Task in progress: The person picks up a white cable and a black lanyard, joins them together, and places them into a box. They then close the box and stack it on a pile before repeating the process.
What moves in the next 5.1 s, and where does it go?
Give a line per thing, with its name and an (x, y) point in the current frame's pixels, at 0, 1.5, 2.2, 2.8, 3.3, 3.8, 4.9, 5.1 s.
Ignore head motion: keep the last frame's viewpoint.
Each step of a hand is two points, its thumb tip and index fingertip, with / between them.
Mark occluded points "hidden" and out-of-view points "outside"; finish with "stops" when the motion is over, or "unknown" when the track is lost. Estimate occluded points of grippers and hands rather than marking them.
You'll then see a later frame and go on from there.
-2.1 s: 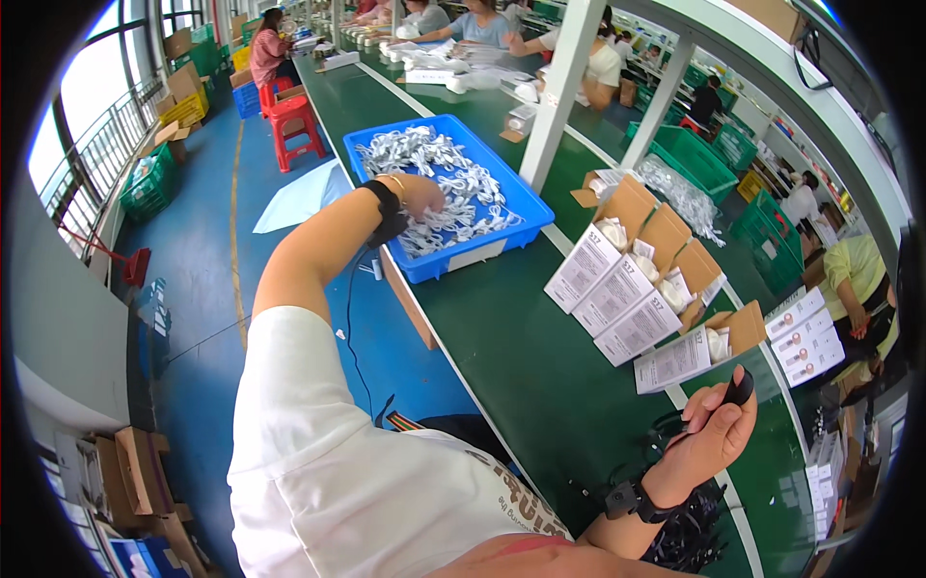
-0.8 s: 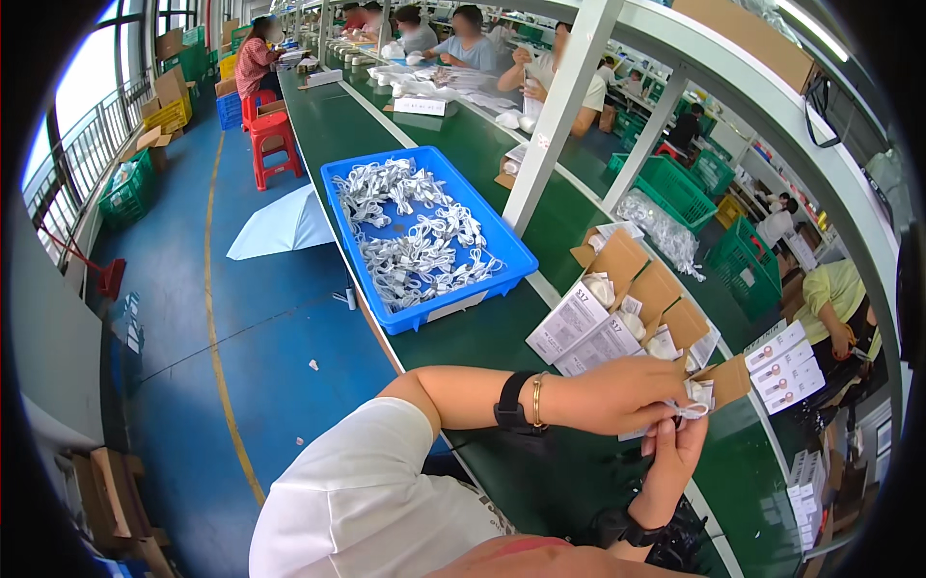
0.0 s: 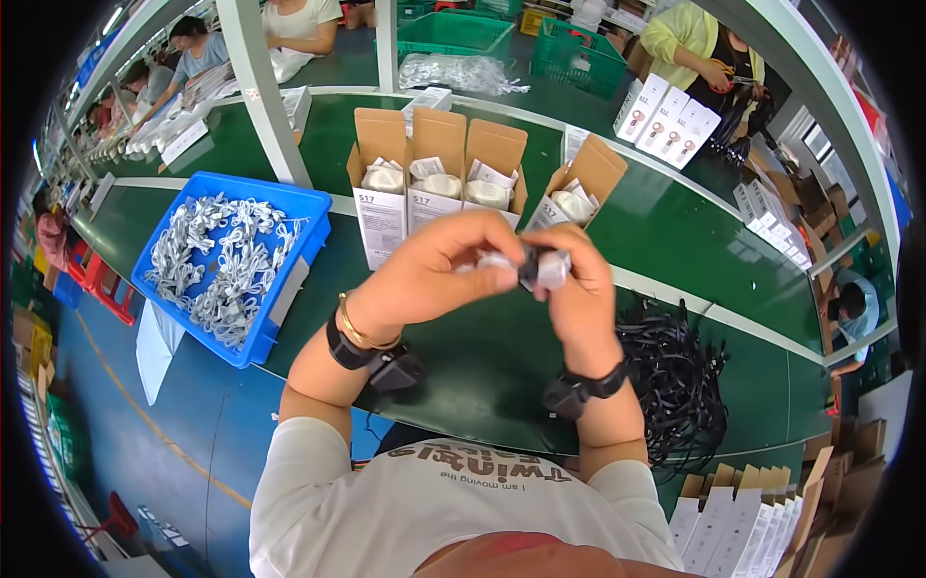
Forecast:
coiled white cable: (524, 266) (560, 301) hidden hidden hidden hidden hidden hidden
black lanyard: (530, 267) (570, 304) hidden hidden hidden hidden hidden hidden
white mini fan box: (567, 207) (565, 287) (531, 260) (598, 323) (846, 505) (809, 508) hidden hidden
white mini fan box: (574, 144) (574, 144) (574, 144) (574, 144) (574, 144) (574, 144) (618, 176) (573, 155)
left hand: (510, 295)/(520, 273) (559, 331)/(562, 244) (536, 300)/(525, 217) (566, 382)/(578, 291) (560, 358)/(587, 299) (529, 518)/(617, 484) (210, 471)/(153, 488) (250, 486)/(192, 510)
right hand: (527, 275)/(521, 238) (576, 309)/(574, 294) (540, 320)/(548, 276) (572, 374)/(661, 331) unknown

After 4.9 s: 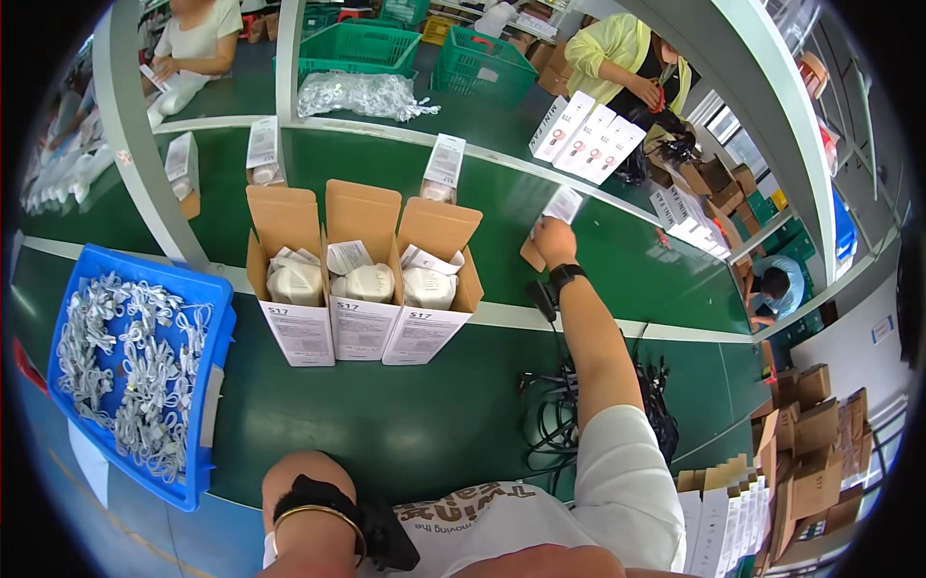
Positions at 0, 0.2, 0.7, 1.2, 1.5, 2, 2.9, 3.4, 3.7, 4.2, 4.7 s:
white mini fan box: (557, 214) (505, 191) (498, 176) (561, 237) (548, 315) (537, 342) stops
white mini fan box: (441, 169) (441, 169) (469, 171) (530, 218) (502, 318) (487, 348) stops
black lanyard: hidden hidden hidden hidden hidden hidden (584, 432) (582, 425) (375, 330) (459, 401) (511, 440)
right hand: (536, 222)/(541, 228) (488, 220)/(495, 224) (481, 204)/(487, 207) (590, 188)/(587, 183) (578, 259)/(564, 250) (661, 351)/(669, 326) (595, 447)/(598, 444) (559, 459)/(594, 428) (579, 434)/(602, 410) (553, 499)/(580, 438) (598, 390)/(569, 404)

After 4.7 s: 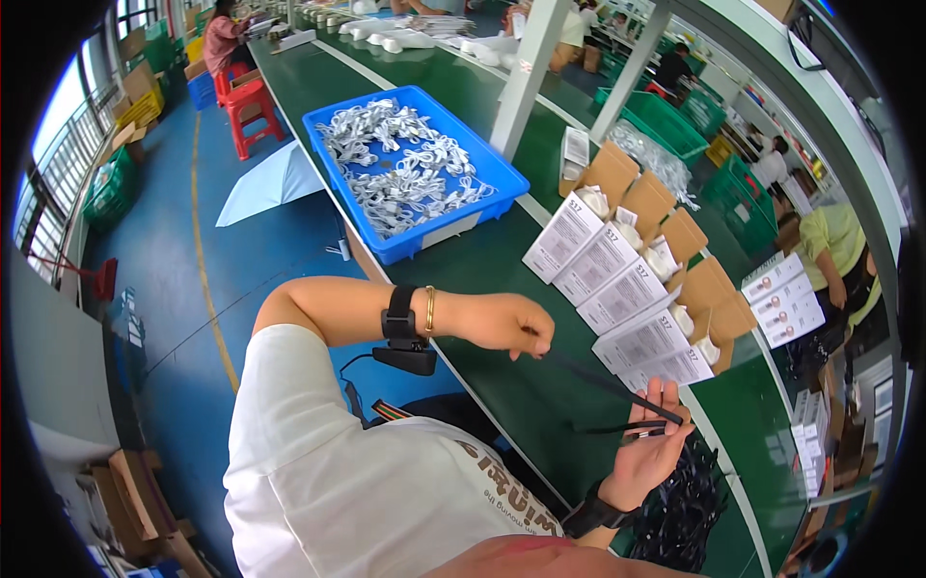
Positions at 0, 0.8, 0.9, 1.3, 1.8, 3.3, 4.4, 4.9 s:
white mini fan box: (677, 364) (677, 364) (677, 364) (677, 364) (677, 364) (677, 364) (666, 394) (677, 445)
black lanyard: (629, 400) (650, 401) (645, 401) (637, 397) (626, 394) (617, 419) (673, 410) (675, 455)
coiled white cable: hidden (426, 158) (449, 145) (640, 399) (640, 374) (612, 434) hidden (685, 457)
left hand: (543, 342)/(541, 346) (423, 170)/(421, 161) (444, 159)/(444, 152) (622, 393)/(631, 387) (631, 370)/(639, 362) (611, 412)/(608, 411) (642, 412)/(677, 374) (655, 449)/(713, 407)
right hand: (701, 415)/(677, 413) (657, 403)/(658, 389) (648, 405)/(651, 393) (636, 400)/(640, 395) (616, 410)/(619, 407) (629, 415)/(637, 404) (668, 419)/(683, 396) (677, 474)/(688, 445)

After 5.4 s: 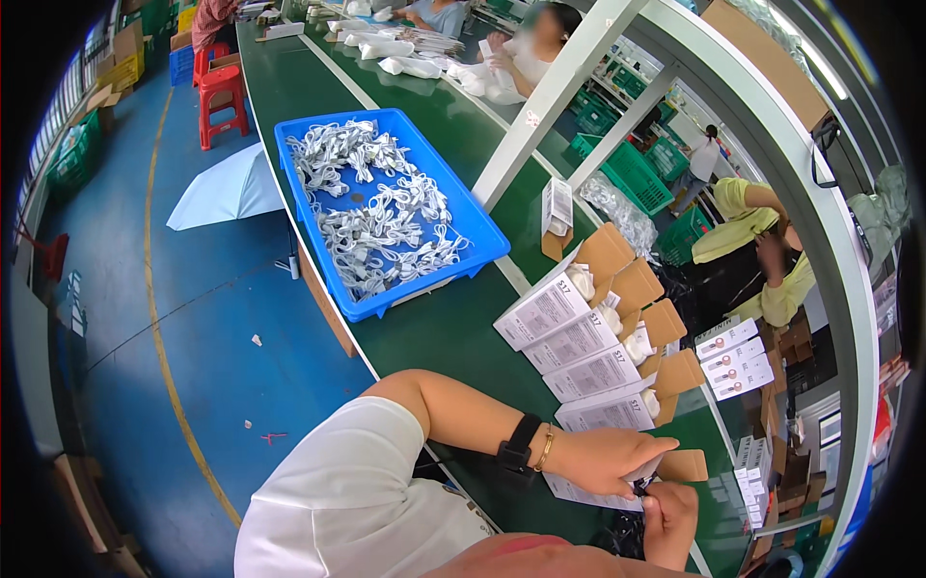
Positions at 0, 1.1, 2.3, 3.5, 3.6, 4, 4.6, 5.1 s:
left hand: (624, 496)/(673, 443) (584, 482)/(631, 446) outside (583, 559)/(601, 559) (571, 554)/(590, 556) (524, 539)/(543, 543) (513, 536)/(531, 538) (485, 521)/(507, 525)
right hand: (640, 508)/(652, 492) (611, 496)/(629, 490) unknown

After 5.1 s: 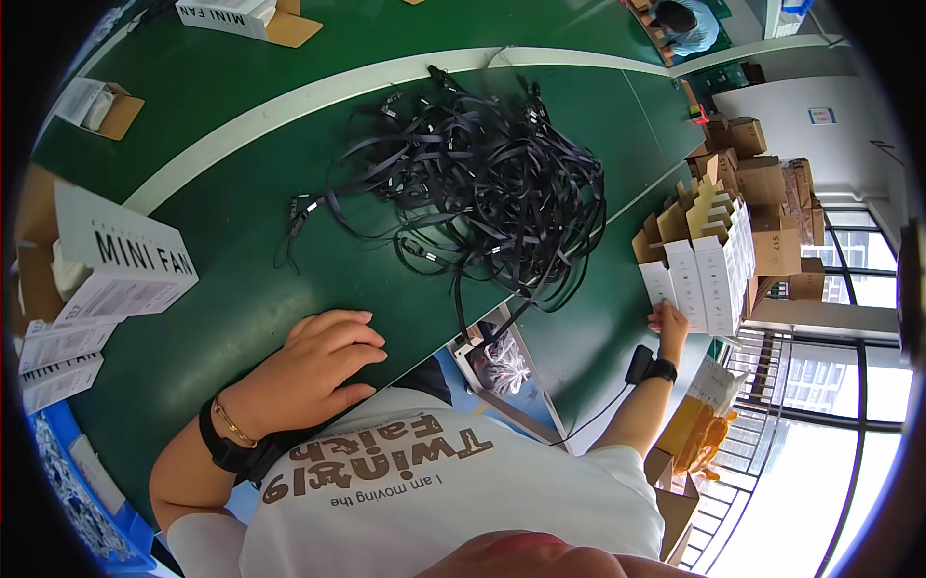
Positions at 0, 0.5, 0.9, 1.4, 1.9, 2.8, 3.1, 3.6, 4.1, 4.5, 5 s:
white mini fan box: (239, 16) (239, 16) (239, 16) (287, 2) outside outside (173, 137) (130, 216) stops
white mini fan box: outside outside outside outside outside outside (229, 152) (211, 209) stops
black lanyard: hidden hidden hidden hidden hidden hidden hidden hidden (359, 171) (280, 483) (318, 477)
left hand: (363, 394)/(380, 361) (364, 395)/(377, 364) (360, 445)/(372, 412) unknown
right hand: (666, 299)/(654, 307) (660, 266)/(656, 272) (427, 163)/(414, 140) outside outside outside (251, 36)/(226, 34) (291, 23)/outside (371, 164)/(369, 151) (304, 539)/(288, 555) (298, 533)/(259, 509)

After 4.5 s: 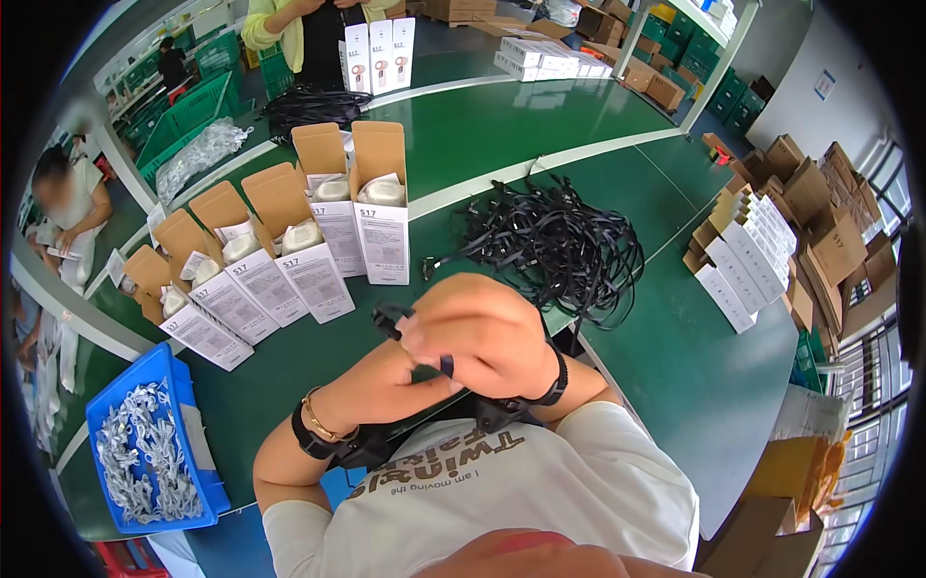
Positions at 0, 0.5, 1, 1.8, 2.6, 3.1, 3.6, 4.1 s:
black lanyard: (412, 340) (436, 373) (393, 292) (403, 324) (471, 286) (479, 289) (419, 295) (426, 331)
coiled white cable: hidden hidden hidden hidden hidden hidden (390, 341) (418, 312)
left hand: (455, 385)/(468, 341) (480, 403)/(474, 390) (363, 325)/(359, 328) (381, 318)/(379, 298) (169, 420)/(159, 417) (131, 422)/(127, 418) (368, 354)/(370, 325) (402, 309)/(408, 299)
right hand: (419, 357)/(406, 351) (415, 363)/(393, 341) (533, 272)/(526, 247) (435, 355)/(419, 343) (493, 267)/(476, 271) (485, 292)/(467, 276) (427, 302)/(416, 297) (419, 338)/(408, 338)

